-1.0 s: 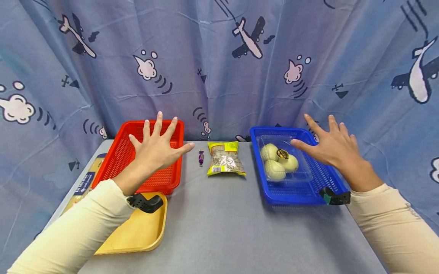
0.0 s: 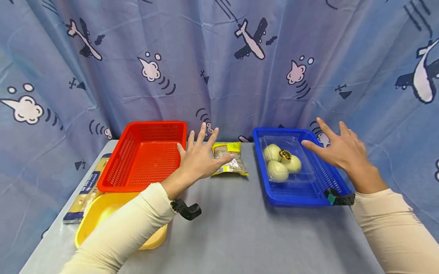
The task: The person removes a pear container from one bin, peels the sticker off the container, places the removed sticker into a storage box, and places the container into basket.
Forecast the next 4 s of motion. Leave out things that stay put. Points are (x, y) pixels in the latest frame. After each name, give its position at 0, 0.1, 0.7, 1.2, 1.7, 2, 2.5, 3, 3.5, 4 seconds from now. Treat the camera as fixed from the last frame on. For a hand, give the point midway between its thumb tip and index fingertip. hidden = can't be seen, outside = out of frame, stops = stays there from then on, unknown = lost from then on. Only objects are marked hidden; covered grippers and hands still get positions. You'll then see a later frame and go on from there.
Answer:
left hand: (233, 141) (236, 142) (256, 150) (268, 158) (275, 164) (278, 168) (283, 173) (285, 177) (284, 179) (283, 182)
right hand: (320, 130) (320, 130) (322, 133) (322, 134) (321, 134) (322, 136) (318, 137) (315, 139) (314, 140) (308, 144)

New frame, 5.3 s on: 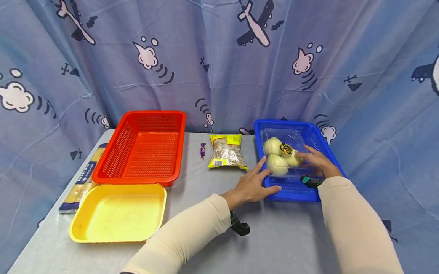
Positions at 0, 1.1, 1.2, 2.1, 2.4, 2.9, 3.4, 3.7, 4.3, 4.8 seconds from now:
clear plastic container of pears: (286, 154) (288, 153) (289, 153) (300, 147) (302, 147) (305, 145) (306, 143) (305, 143) (297, 145) (281, 151)
round black and yellow sticker: (286, 148) (287, 149) (288, 149) (300, 142) (301, 140) (304, 137) (305, 134) (304, 134) (297, 135) (281, 140)
left hand: (284, 179) (284, 178) (284, 178) (284, 179) (284, 179) (285, 179) (283, 168) (282, 157) (276, 137) (266, 141)
right hand: (307, 148) (307, 152) (308, 151) (321, 145) (324, 144) (330, 140) (332, 137) (331, 137) (323, 138) (312, 145)

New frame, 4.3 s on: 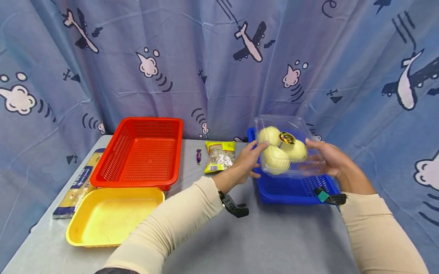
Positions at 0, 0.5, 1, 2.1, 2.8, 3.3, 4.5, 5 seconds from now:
clear plastic container of pears: (288, 147) (275, 151) (261, 156) (229, 176) (220, 186) (216, 190) (213, 194) (213, 194)
round black and yellow sticker: (287, 138) (275, 142) (259, 147) (229, 168) (220, 179) (216, 183) (212, 187) (212, 187)
left hand: (269, 141) (260, 145) (243, 151) (214, 172) (207, 185) (203, 189) (202, 195) (201, 197)
right hand: (310, 143) (300, 148) (288, 157) (259, 178) (248, 188) (243, 192) (237, 193) (238, 192)

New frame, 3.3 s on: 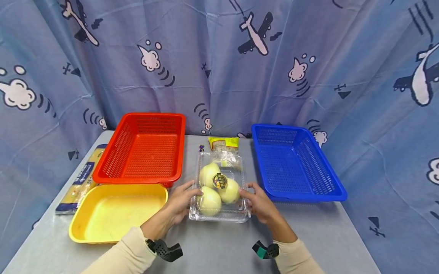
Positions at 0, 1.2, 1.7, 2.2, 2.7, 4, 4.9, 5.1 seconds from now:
left hand: (207, 187) (206, 192) (205, 195) stops
right hand: (247, 189) (241, 191) (242, 189) (250, 182) (248, 175) (230, 166) (223, 169) (221, 171)

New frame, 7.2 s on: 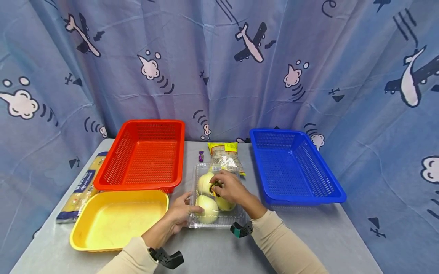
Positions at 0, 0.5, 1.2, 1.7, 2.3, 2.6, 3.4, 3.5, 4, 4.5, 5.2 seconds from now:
left hand: (208, 201) (206, 201) (207, 201) (207, 202) (202, 198) (198, 195) (182, 183) (180, 183) (166, 181) (155, 184) (134, 190)
right hand: (219, 186) (222, 183) (226, 180) stops

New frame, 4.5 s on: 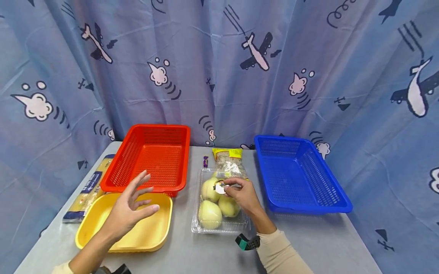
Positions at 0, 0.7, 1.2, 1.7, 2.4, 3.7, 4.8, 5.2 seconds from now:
left hand: (160, 186) (140, 192) (131, 199) (125, 202) (112, 208) (106, 221) stops

